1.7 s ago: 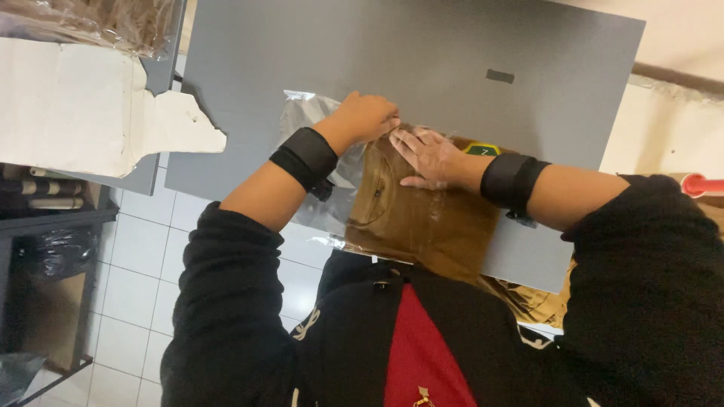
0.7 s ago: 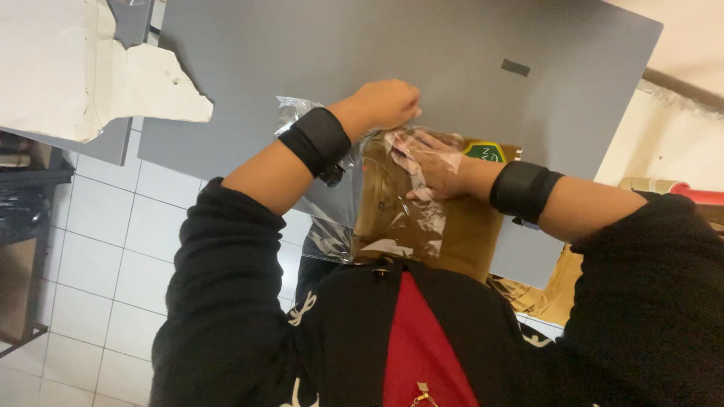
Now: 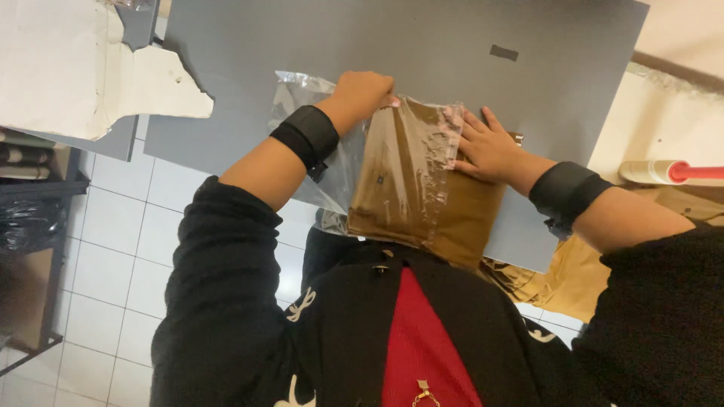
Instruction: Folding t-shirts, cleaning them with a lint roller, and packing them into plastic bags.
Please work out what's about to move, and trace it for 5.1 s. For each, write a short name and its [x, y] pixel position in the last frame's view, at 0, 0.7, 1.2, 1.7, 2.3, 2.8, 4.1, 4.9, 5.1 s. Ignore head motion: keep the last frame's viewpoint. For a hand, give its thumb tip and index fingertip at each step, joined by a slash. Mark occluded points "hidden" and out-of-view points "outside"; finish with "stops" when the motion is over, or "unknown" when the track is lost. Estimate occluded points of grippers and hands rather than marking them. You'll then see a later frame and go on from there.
folded brown t-shirt: [430, 184] [451, 168] [455, 165] [505, 92] [493, 26] [482, 46] outside [395, 81] [397, 89]
clear plastic bag: [362, 158] [406, 108] [409, 101] [406, 105] [434, 86] [451, 81] outside [400, 95] [401, 99]
left hand: [399, 103]/[387, 95] [369, 182]/[397, 181] [400, 200]/[419, 202] [420, 77]/[439, 59] [382, 31]/outside outside unknown
right hand: [447, 168]/[438, 127] [518, 171]/[522, 147] [531, 181]/[500, 152] [561, 131]/[552, 109] [554, 89]/[710, 16] [592, 75]/outside [611, 17]/[602, 20] [460, 220]/[455, 214] [428, 236]/[422, 233]

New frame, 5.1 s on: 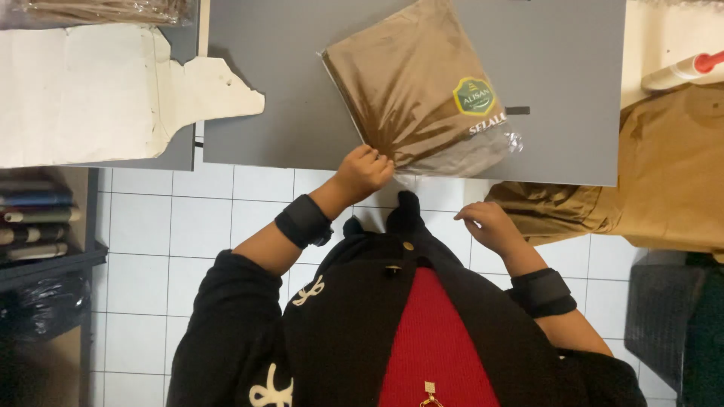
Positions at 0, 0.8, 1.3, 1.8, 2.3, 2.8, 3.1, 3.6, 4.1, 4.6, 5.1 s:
folded brown t-shirt: [411, 85] [406, 124] [443, 144] [467, 148] [471, 142] [477, 129] [475, 121] [469, 125] [476, 126] [471, 131] [466, 137]
clear plastic bag: [416, 93] [422, 128] [457, 141] [481, 146] [482, 141] [487, 126] [486, 119] [483, 122] [489, 123] [485, 129] [482, 133]
left hand: [386, 171]/[388, 165] [350, 158]/[351, 119] [379, 166]/[380, 158] [405, 133]/[393, 107] [404, 127]/[395, 110] [403, 117]/[399, 92] [402, 117]/[397, 91] [390, 94]/[385, 76] [418, 86]/[410, 75] [405, 92]/[406, 69] [414, 92]/[411, 82]
right hand: [465, 217]/[460, 215] [518, 206]/[509, 204] [545, 129]/[550, 113] [545, 119]/[549, 97] [551, 94]/[553, 78] [570, 77]/[564, 86] [575, 66]/[572, 68] [543, 91]/[538, 89] [544, 81]/[546, 82] [542, 94]/[538, 86] [535, 80]/[528, 79]

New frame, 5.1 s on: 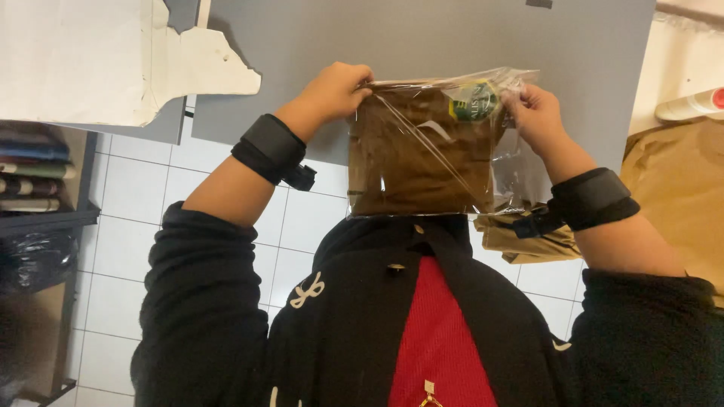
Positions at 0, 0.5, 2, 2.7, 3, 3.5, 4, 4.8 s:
folded brown t-shirt: [424, 147] [437, 142] [613, 42] [451, 97] [442, 107] [439, 108] [445, 106] [443, 114]
clear plastic bag: [441, 145] [457, 140] [615, 38] [448, 110] [442, 117] [438, 110] [445, 108] [443, 117]
left hand: [371, 93]/[370, 82] [388, 95]/[378, 43] outside [363, 184]/[368, 179] [360, 186]/[364, 179] [361, 158]/[360, 156] [364, 162]/[370, 152] [373, 164]/[372, 169]
right hand: [505, 96]/[500, 94] [573, 141]/[560, 161] outside [498, 206]/[497, 195] [500, 209]/[496, 203] [502, 170]/[508, 184] [498, 177]/[503, 177] [417, 201]/[423, 166]

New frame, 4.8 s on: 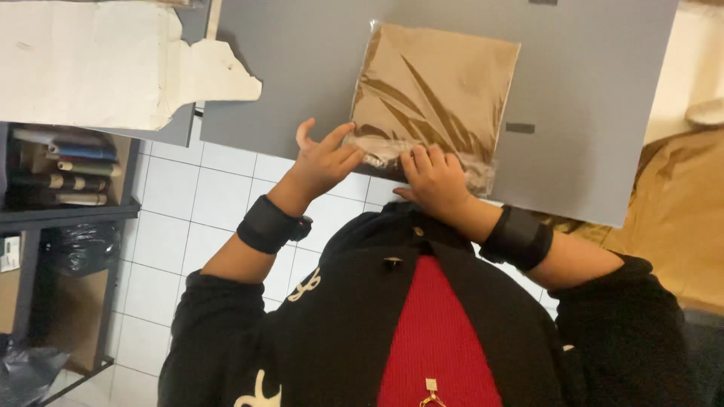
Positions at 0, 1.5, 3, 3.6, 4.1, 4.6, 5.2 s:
folded brown t-shirt: [432, 104] hidden outside outside outside outside hidden
clear plastic bag: [432, 107] hidden outside outside outside outside hidden
left hand: [356, 148]/[355, 153] [194, 173]/[182, 159] [172, 170]/[162, 159] [175, 169]/[162, 158] [198, 176]/[197, 167] [370, 202]/[396, 184] [407, 244]/[423, 227]

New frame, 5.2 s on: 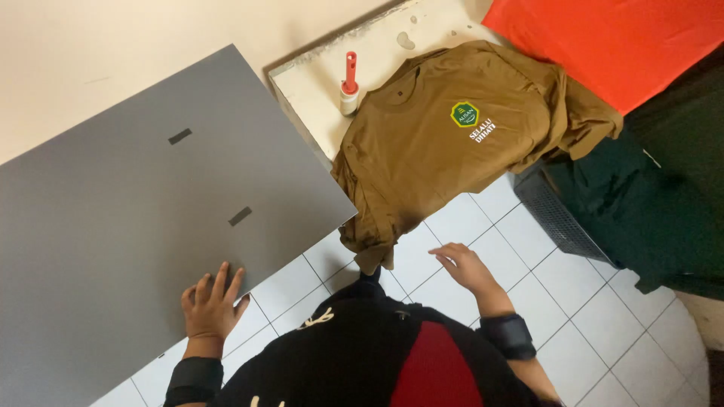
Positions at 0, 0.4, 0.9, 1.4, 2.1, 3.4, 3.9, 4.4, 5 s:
brown long-sleeved t-shirt: [447, 136] [447, 136] [447, 136] [443, 160] [411, 218] [254, 232] [135, 231] [87, 211] [126, 242]
left hand: [243, 294]/[240, 271] [273, 297]/[274, 270] [288, 283]/[279, 262] [354, 239]/[354, 223] [349, 243]/[343, 226] outside outside outside [31, 378]/[29, 343]
right hand: [435, 259]/[429, 253] [462, 174]/[459, 154] [445, 127]/[441, 97] [464, 118]/[463, 117] [505, 188]/[477, 166] unknown

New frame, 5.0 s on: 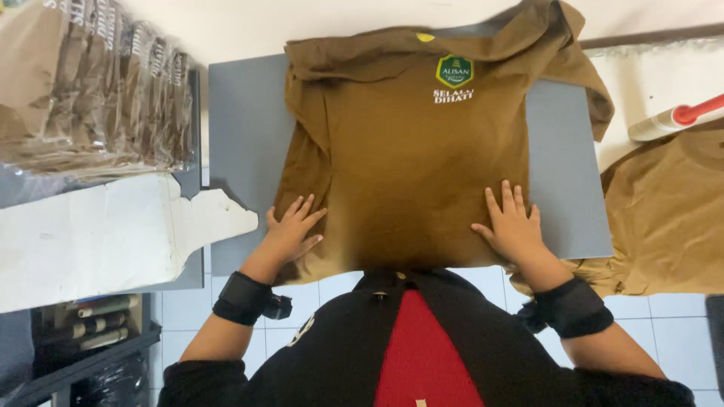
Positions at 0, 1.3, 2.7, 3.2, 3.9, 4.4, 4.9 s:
brown long-sleeved t-shirt: [413, 153] [432, 164] [421, 145] stops
lint roller with red handle: [677, 116] [677, 116] [504, 187] [507, 162] [487, 215] [592, 203] [524, 196]
left hand: [319, 237]/[324, 208] [339, 254]/[333, 225] [335, 242]/[328, 215] [324, 260]/[328, 230] [320, 250]/[321, 233] [330, 243]/[327, 219] [339, 242]/[332, 214]
right hand: [476, 224]/[489, 188] [720, 135]/[695, 102] [522, 210]/[533, 192] [518, 190]/[530, 183] [495, 248]/[498, 233] [582, 229]/[593, 214] [527, 226]/[529, 209]

